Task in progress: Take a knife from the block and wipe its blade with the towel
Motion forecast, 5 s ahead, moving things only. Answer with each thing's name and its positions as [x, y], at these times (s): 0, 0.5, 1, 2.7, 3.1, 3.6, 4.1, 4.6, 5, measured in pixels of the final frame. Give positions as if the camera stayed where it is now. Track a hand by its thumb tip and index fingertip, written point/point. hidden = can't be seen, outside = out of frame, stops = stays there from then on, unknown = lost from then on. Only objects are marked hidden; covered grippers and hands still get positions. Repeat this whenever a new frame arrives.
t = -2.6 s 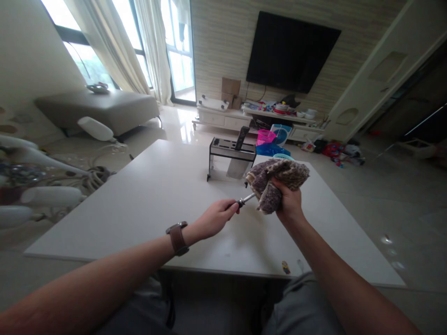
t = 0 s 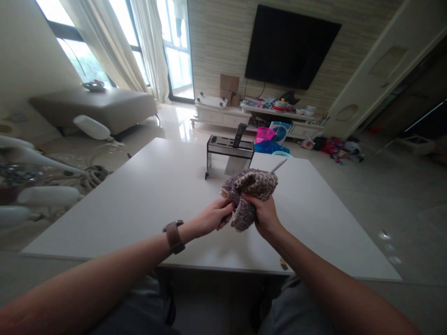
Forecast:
black-handled honing steel: [233, 205] [240, 199] [241, 197] [244, 198] [244, 198] [233, 205] [235, 202] [248, 199] [236, 201]
fluffy gray-brown towel: [249, 193] [269, 180] hidden hidden [273, 179] [247, 194] [258, 186] [287, 176] [259, 187]
left hand: [239, 203]/[231, 214] [230, 205]/[228, 215] [229, 200]/[227, 217] [234, 210]/[231, 213] [236, 208]/[233, 214] [239, 206]/[233, 211] stops
right hand: [241, 195]/[249, 183] [264, 180]/[271, 174] unknown

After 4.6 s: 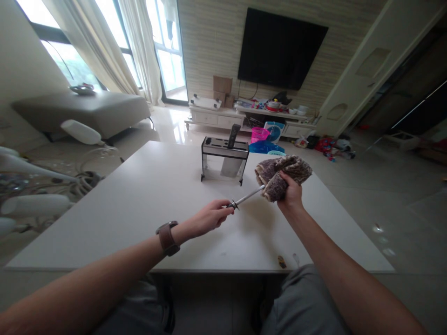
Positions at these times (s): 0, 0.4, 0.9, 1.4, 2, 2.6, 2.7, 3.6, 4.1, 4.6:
black-handled honing steel: [244, 199] [233, 202] [230, 203] [230, 202] [229, 203] [230, 204] [230, 203] [230, 203] [240, 199] [244, 199]
fluffy gray-brown towel: [282, 175] [255, 186] [245, 194] [244, 194] [245, 193] [245, 194] [245, 193] [246, 192] [263, 180] [279, 175]
right hand: [280, 171]/[284, 169] [252, 185]/[256, 179] [240, 193]/[245, 185] [240, 193]/[244, 185] [240, 193]/[244, 185] [240, 193]/[244, 185] [240, 193]/[245, 185] [242, 191]/[247, 184] [260, 179]/[265, 173] [277, 171]/[280, 168]

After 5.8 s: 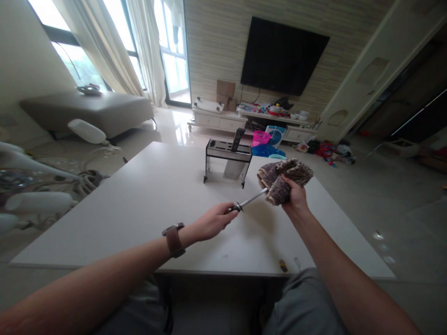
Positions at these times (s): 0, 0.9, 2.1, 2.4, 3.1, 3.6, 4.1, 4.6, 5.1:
black-handled honing steel: [249, 201] [235, 209] [237, 214] [238, 225] [225, 220] [220, 192] [226, 185] [238, 207] [219, 192]
fluffy gray-brown towel: [284, 178] [250, 193] [252, 191] [242, 202] [222, 194] [209, 181] [214, 182] [219, 184] [182, 161]
left hand: [240, 212]/[236, 219] [236, 206]/[233, 218] [230, 210]/[230, 220] [231, 200]/[235, 202] [225, 190]/[229, 193] [202, 178]/[214, 179] unknown
right hand: [280, 176]/[285, 172] [248, 192]/[252, 186] [254, 190]/[252, 187] [248, 196]/[241, 196] [240, 196]/[250, 200] [229, 213]/[233, 213] [233, 207]/[236, 215] [232, 212]/[227, 211] [238, 210]/[238, 218]

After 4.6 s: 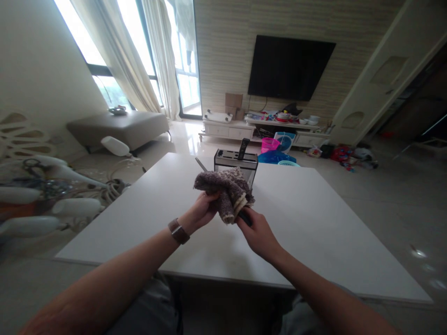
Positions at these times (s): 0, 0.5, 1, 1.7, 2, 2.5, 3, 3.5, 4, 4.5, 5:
black-handled honing steel: [242, 213] [225, 199] [232, 189] [231, 203] [223, 199] [231, 189] [236, 217] [223, 199] [234, 188] [242, 219] [223, 201]
fluffy gray-brown towel: [225, 191] [192, 171] [216, 189] [215, 183] [192, 172] [208, 183] [228, 194] [200, 174] [192, 173] [230, 194] [201, 175]
left hand: [223, 192]/[224, 188] [190, 171]/[192, 163] [205, 185]/[212, 185] [212, 182]/[213, 176] [189, 170]/[192, 163] [196, 178]/[207, 176] [225, 193]/[223, 189] [197, 173]/[197, 170] [182, 172]/[192, 167] [227, 197]/[226, 190] [200, 177]/[200, 172]
right hand: [236, 218]/[232, 216] [242, 216]/[243, 224] [241, 210]/[241, 218] [238, 216]/[241, 225] [237, 217]/[240, 226] [244, 208]/[237, 216] [234, 216]/[237, 223] [236, 215]/[236, 222] [243, 211]/[247, 211] [236, 218]/[239, 221] [235, 220]/[238, 226]

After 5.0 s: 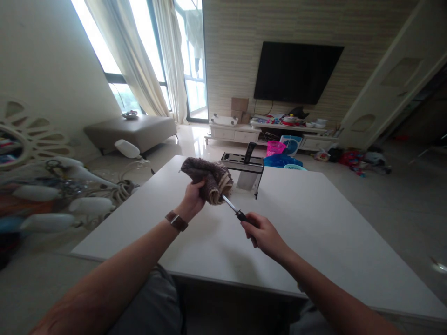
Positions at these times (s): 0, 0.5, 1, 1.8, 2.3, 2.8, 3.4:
black-handled honing steel: [230, 204] [238, 195] [252, 228] [229, 204] [236, 197] [251, 230] [229, 203]
fluffy gray-brown towel: [209, 178] [195, 177] [239, 198] [208, 176] [206, 177] [240, 198] [209, 177]
left hand: [208, 180]/[207, 174] [187, 174]/[196, 167] [232, 196]/[235, 192] [206, 175]/[206, 172] [198, 175]/[205, 171] [238, 202]/[236, 195] [207, 177]/[207, 173]
right hand: [241, 223]/[245, 229] [247, 218]/[247, 222] [245, 219]/[247, 227] [240, 224]/[239, 231] [248, 217]/[250, 220] [245, 217]/[247, 228] [242, 219]/[240, 225]

